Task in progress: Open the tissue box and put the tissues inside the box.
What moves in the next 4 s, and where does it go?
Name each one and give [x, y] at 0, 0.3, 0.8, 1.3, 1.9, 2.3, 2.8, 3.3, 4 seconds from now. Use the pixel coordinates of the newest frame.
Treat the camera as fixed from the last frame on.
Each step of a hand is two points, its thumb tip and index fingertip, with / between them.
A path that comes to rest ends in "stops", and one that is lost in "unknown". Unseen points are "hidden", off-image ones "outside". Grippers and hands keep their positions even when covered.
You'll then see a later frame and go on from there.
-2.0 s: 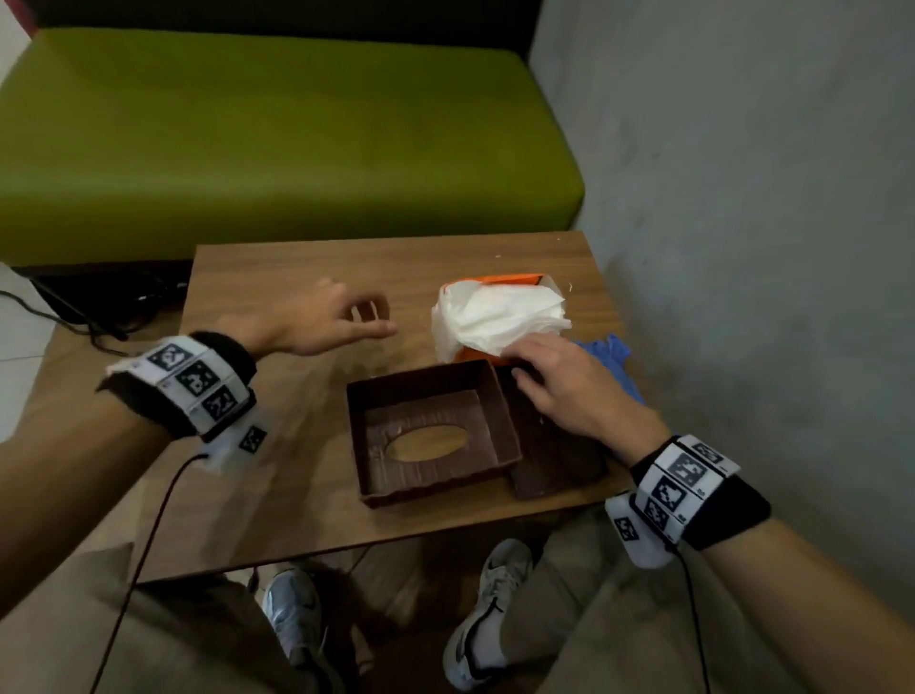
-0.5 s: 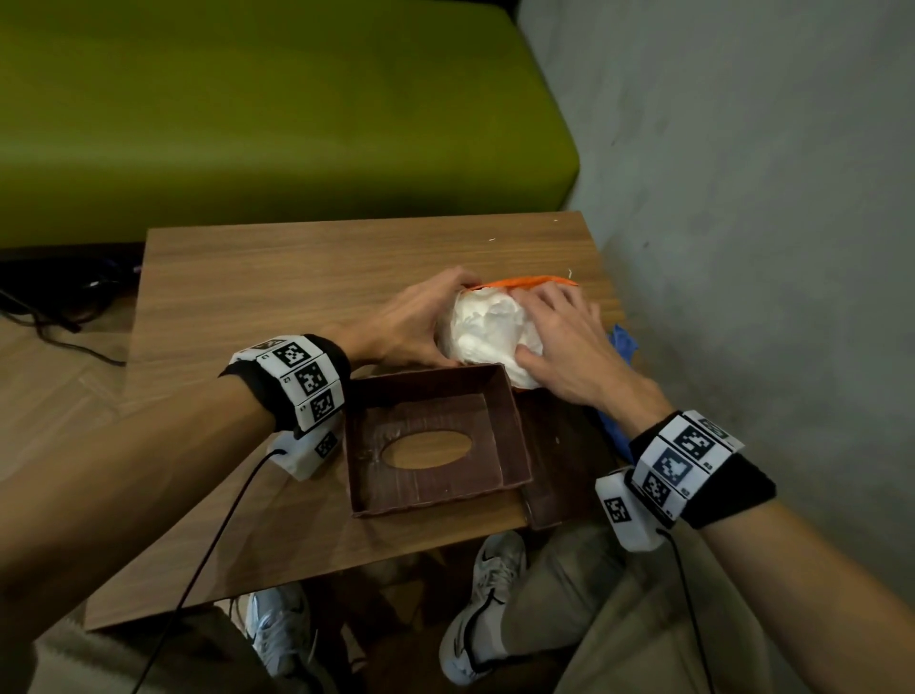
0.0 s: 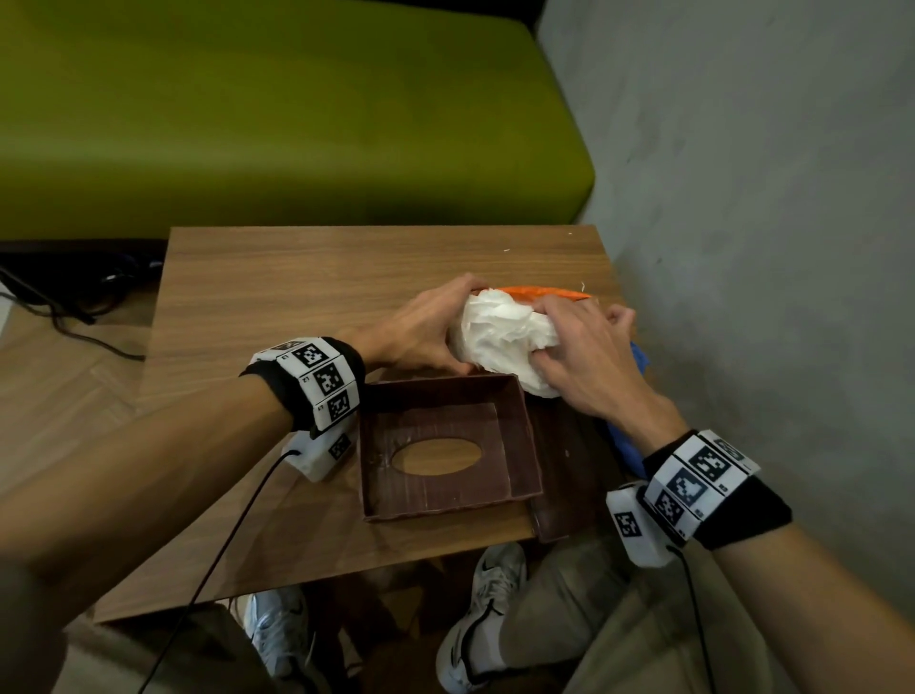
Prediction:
stack of white tissues: [506, 336] [513, 326] [514, 326] [439, 466] [433, 454] [418, 454] [421, 460] [452, 445] [452, 445]
orange and clear plastic tissue wrapper: [529, 308] [461, 334] [489, 332] [522, 330] [522, 330] [522, 330] [522, 330] [522, 330] [531, 326]
left hand: [473, 370]/[488, 293] [469, 370]/[482, 300] [455, 343]/[456, 329] [421, 324]/[418, 328] [424, 419]/[424, 378] [421, 410]/[425, 380] [410, 417]/[422, 384] [431, 319]/[421, 319] [482, 338]/[498, 302]
right hand: [533, 350]/[531, 321] [544, 335]/[541, 306] [543, 323]/[545, 280] [449, 431]/[426, 400] [460, 419]/[426, 394] [431, 478]/[411, 420] [449, 446]/[428, 439] [537, 335]/[532, 337] [513, 366]/[518, 311]

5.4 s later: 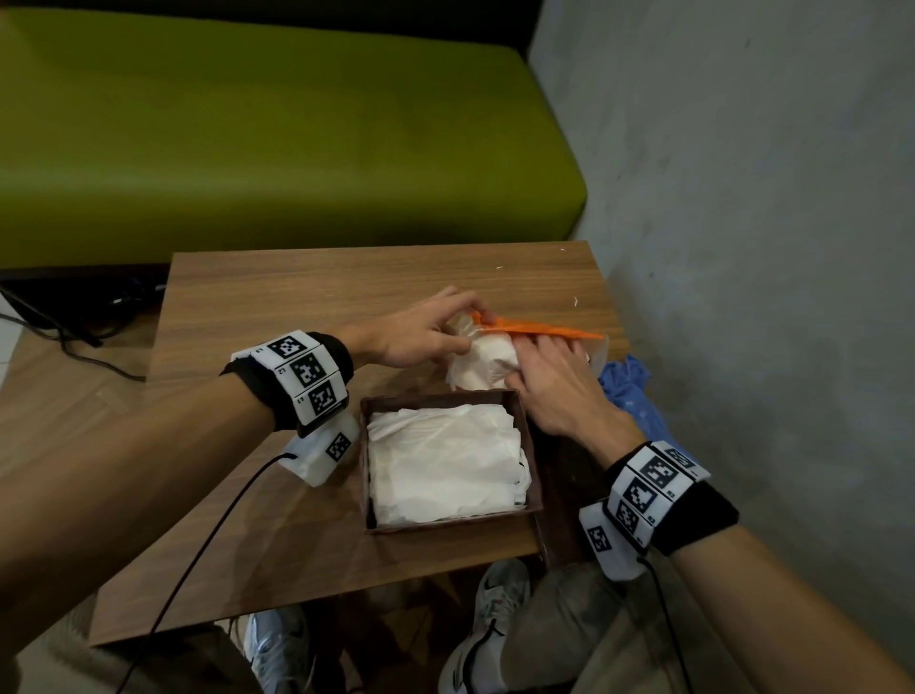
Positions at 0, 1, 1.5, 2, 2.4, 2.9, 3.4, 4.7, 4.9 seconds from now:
brown woven tissue box: [449, 461] [449, 461] [449, 461] [443, 466] [441, 474] [426, 561] stops
flat brown box lid: [569, 486] [569, 486] [569, 486] [569, 486] [569, 486] [569, 486] [569, 486] [584, 563] [587, 575]
stack of white tissues: [489, 359] [507, 320] [419, 459] [430, 461] [428, 466] [461, 459] stops
left hand: [472, 347]/[490, 326] [456, 324]/[450, 339] [412, 371]/[408, 376] [406, 420]/[396, 397] [420, 425]/[418, 412] [445, 455]/[447, 421] [477, 492]/[507, 447] stops
right hand: [507, 370]/[509, 343] [548, 326]/[535, 290] [438, 427]/[440, 428] [455, 446]/[454, 419] [444, 441]/[438, 423] [525, 400]/[538, 405] [540, 426]/[525, 425] [528, 528]/[506, 392] [542, 473]/[529, 417]

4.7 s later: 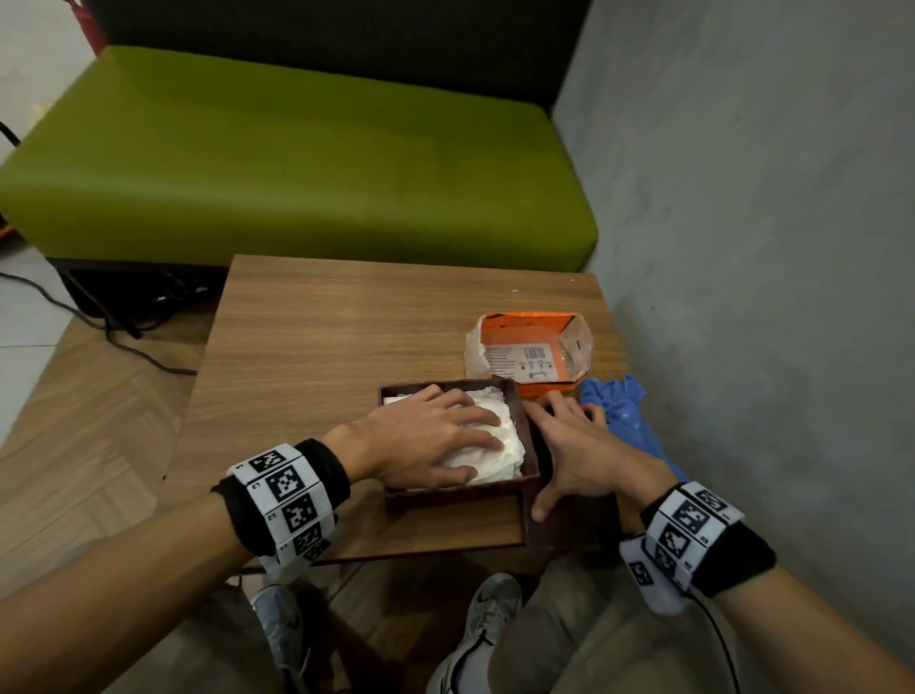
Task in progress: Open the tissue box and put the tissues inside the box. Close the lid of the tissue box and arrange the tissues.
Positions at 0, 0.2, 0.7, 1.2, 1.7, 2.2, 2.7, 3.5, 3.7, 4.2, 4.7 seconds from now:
brown woven tissue box: [459, 441] [459, 441] [459, 441] [459, 441] [459, 441] [459, 441] [459, 441] [447, 524] [444, 520] [455, 487] [471, 468]
flat brown box lid: [575, 489] [577, 489] [601, 442] [462, 390] [431, 380] [452, 438] [454, 439] [448, 440] [448, 442] [451, 432] [463, 483]
stack of white tissues: [476, 436] [475, 436] [450, 431] [447, 463] [447, 463] hidden hidden hidden hidden hidden hidden
left hand: [485, 470]/[512, 437] [484, 471]/[511, 437] [497, 433]/[509, 410] [411, 346]/[413, 333] [387, 337]/[378, 321] [403, 490]/[402, 363] [405, 491]/[412, 363] [397, 491]/[410, 366] [396, 495]/[411, 370] [403, 421]/[397, 393] [402, 479]/[392, 358]
right hand: [527, 516]/[515, 395] [543, 466]/[535, 416] [622, 376]/[611, 356] [494, 354]/[511, 312] [451, 448]/[494, 319] [473, 486]/[497, 365] [479, 490]/[502, 371] [481, 495]/[499, 373] [484, 497]/[499, 376] [506, 405]/[503, 390] [516, 445]/[529, 372]

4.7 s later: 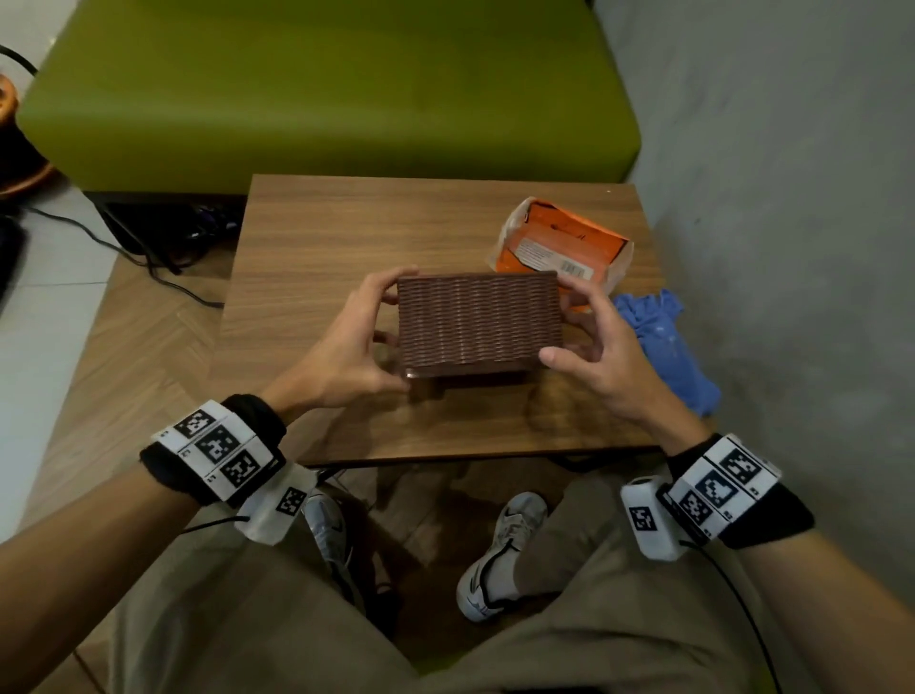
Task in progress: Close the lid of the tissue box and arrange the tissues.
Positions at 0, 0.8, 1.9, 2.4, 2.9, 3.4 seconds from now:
brown woven tissue box: [478, 326] [501, 338] [540, 328] [535, 329] stops
orange and clear plastic tissue wrapper: [563, 249] [563, 251] [573, 229] stops
left hand: [424, 383]/[410, 264] [452, 390]/[458, 295] [494, 379]/[492, 272] stops
right hand: [538, 348]/[554, 278] [595, 289]/[585, 264] [553, 299]/[546, 288] [524, 314]/[522, 313] [546, 294]/[543, 290] [536, 311]/[530, 300]

